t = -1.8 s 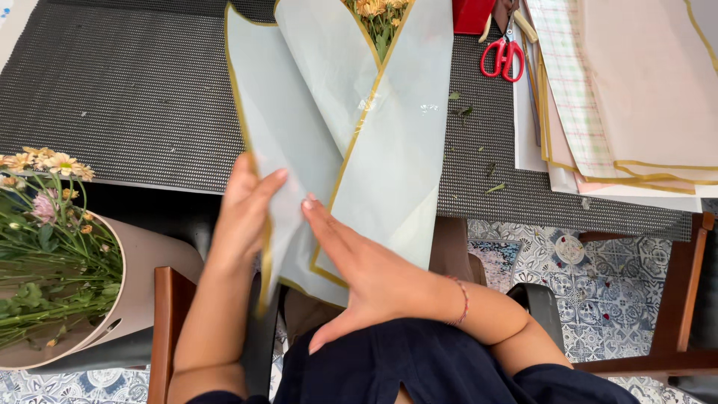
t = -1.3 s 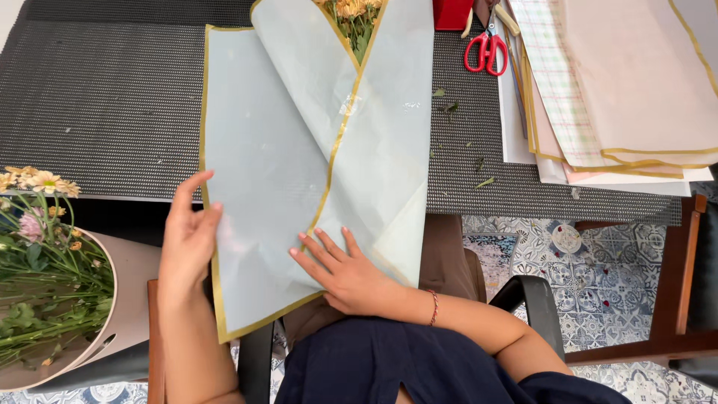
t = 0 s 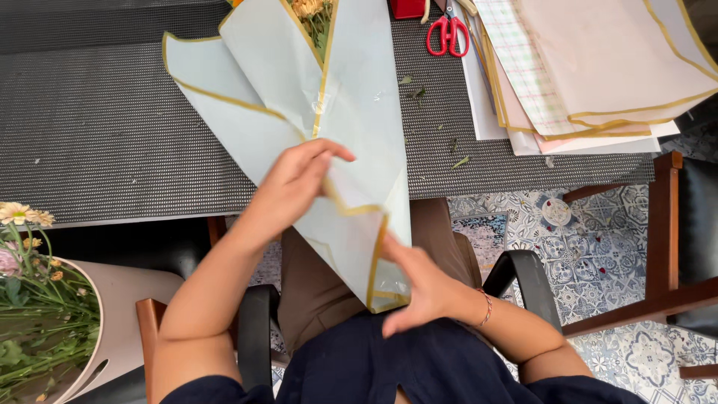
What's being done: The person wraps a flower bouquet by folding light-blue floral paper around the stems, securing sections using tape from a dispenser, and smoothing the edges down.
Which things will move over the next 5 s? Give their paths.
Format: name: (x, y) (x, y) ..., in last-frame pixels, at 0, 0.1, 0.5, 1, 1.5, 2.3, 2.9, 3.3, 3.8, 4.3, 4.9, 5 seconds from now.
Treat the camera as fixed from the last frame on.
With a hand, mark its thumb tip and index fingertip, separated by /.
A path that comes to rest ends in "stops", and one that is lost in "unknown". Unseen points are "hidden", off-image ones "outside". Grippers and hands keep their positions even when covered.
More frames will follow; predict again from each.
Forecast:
flower bouquet in light-blue paper: (331, 140) (326, 141) (329, 134) (330, 127) (329, 125) (328, 124) (333, 125) stops
left hand: (324, 152)/(353, 153) (351, 142)/(375, 147) (321, 111)/(316, 85) (311, 128)/(291, 93) (321, 129)/(292, 94) (302, 200)/(271, 169) (374, 222)/(372, 209) (368, 219)/(371, 209) (361, 206)/(370, 200) (361, 211)/(369, 201) (369, 219)/(362, 204) (370, 220)/(362, 204)
right hand: (388, 340)/(367, 227) (370, 259)/(395, 177) (403, 192)/(405, 192) (429, 176)/(431, 179) (437, 189)/(467, 152) (364, 173)/(390, 130) (397, 142)/(399, 125) (409, 125)/(383, 117) (405, 135)/(387, 123) (420, 140)/(410, 121) (391, 206)/(395, 172) (391, 227)/(388, 200)

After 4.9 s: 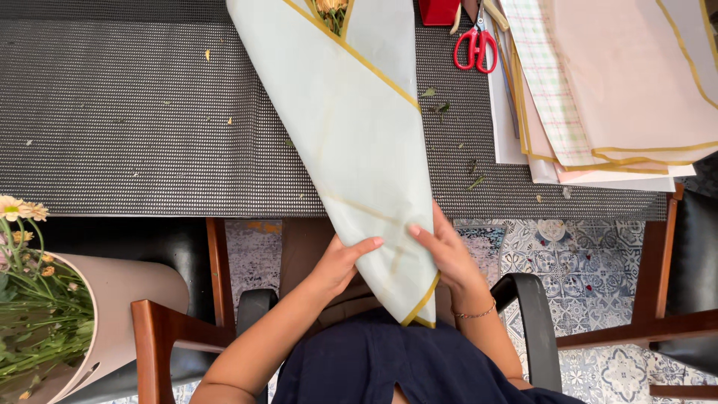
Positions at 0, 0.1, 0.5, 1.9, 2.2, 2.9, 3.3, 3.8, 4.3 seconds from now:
left hand: (386, 238)/(379, 219) (388, 239)/(378, 220) (383, 219)/(377, 216) (383, 221)/(385, 217) (381, 270)/(350, 276) (375, 153)/(352, 109) (386, 173)/(391, 125) (393, 179)/(393, 125) (410, 144)/(425, 123)
right hand: (409, 226)/(415, 189) (406, 246)/(404, 216) (444, 267)/(418, 236) (396, 191)/(404, 186) (397, 197)/(406, 192) (374, 181)/(405, 137) (373, 191)/(392, 147) (452, 55)/(445, 74) (426, 156)/(420, 139)

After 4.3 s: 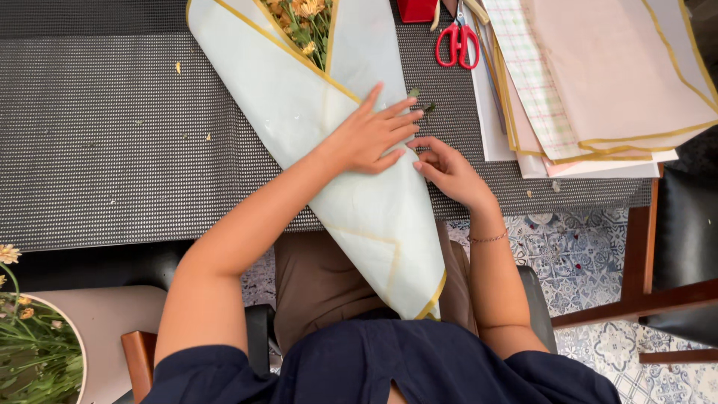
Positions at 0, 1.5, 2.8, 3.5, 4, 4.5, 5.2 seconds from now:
piece of clear tape: hidden hidden hidden hidden outside (423, 0) (377, 119)
left hand: (402, 154)/(415, 130) (424, 137)/(402, 131) (412, 224)/(396, 163) (414, 224)/(397, 164) (412, 223)/(395, 162) (413, 209)/(396, 160) (395, 181)/(378, 130)
right hand: (418, 164)/(411, 147) (382, 216)/(381, 204) outside outside outside/(417, 1) outside (381, 111)/(379, 110)

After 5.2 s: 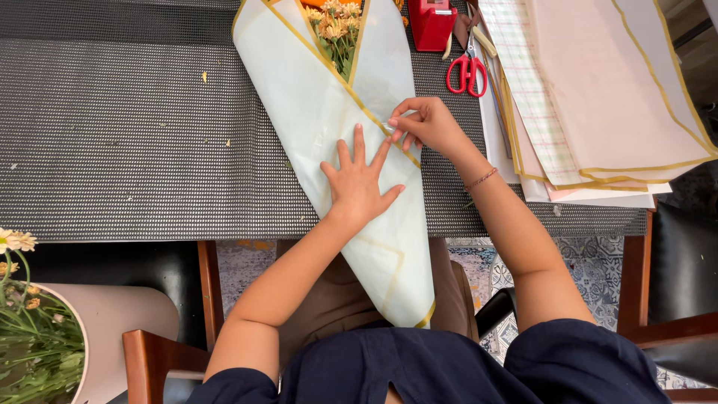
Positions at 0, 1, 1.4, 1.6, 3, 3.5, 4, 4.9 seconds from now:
flower bouquet in light-blue paper: (350, 151) (350, 151) (350, 151) (350, 151) (396, 147) (344, 101) (325, 113) (322, 146)
left hand: (401, 189)/(387, 140) (399, 193)/(374, 134) (400, 191)/(374, 133) (404, 178)/(376, 123) (386, 186)/(399, 199) (351, 145)/(423, 145) (308, 146)/(365, 122) (432, 199)/(437, 163)
right hand: (391, 122)/(389, 121) (382, 139)/(395, 124) (398, 144)/(415, 134) (405, 142)/(420, 139) (445, 229)/(452, 204) (468, 215)/(449, 190) (437, 192)/(423, 177) (422, 235)/(428, 185)

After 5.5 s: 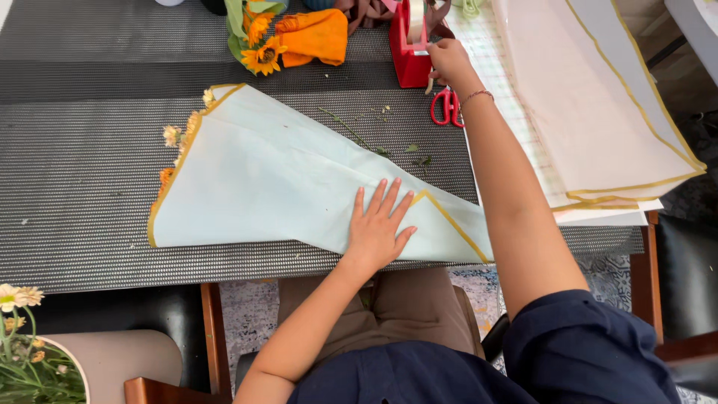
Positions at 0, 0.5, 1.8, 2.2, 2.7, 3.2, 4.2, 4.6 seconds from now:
piece of clear tape: hidden hidden (430, 77) (426, 179) (410, 197) (399, 208) stops
left hand: (415, 227)/(411, 193) (415, 228)/(411, 193) (412, 227)/(413, 194) (412, 227)/(413, 202) (406, 230)/(403, 219) (408, 242)/(400, 219) stops
right hand: (430, 43)/(428, 56) (425, 38)/(429, 50) (429, 67)/(429, 68) (425, 174)/(422, 167) (412, 191)/(411, 187) (402, 202)/(394, 201) (396, 207)/(395, 185) (398, 213)/(401, 185)

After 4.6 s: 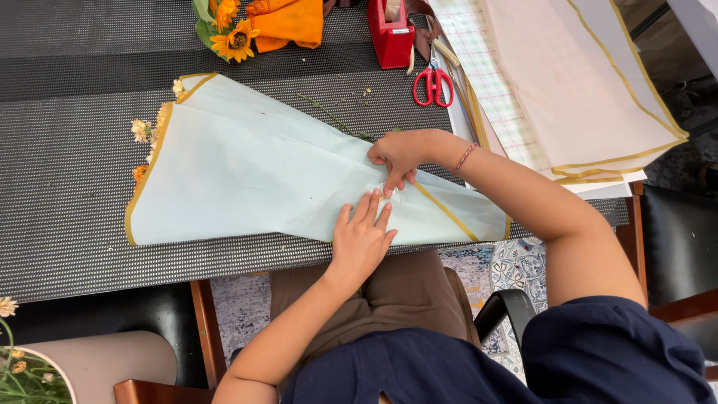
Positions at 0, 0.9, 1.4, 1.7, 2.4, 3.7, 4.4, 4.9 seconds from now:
piece of clear tape: hidden hidden hidden (408, 38) (433, 66) (442, 208) (434, 207) (436, 207)
left hand: (395, 229)/(388, 207) (397, 229)/(393, 206) (390, 216)/(388, 193) (392, 216)/(391, 196) (436, 222)/(442, 199) (433, 231)/(430, 195) (434, 230)/(431, 203) (436, 231)/(434, 199)
right hand: (385, 197)/(387, 169) (403, 16)/(408, 33) (414, 22)/(417, 38) (404, 38)/(403, 49) (430, 60)/(437, 66) (441, 208)/(442, 210) (429, 218)/(444, 212) (463, 222)/(474, 215)

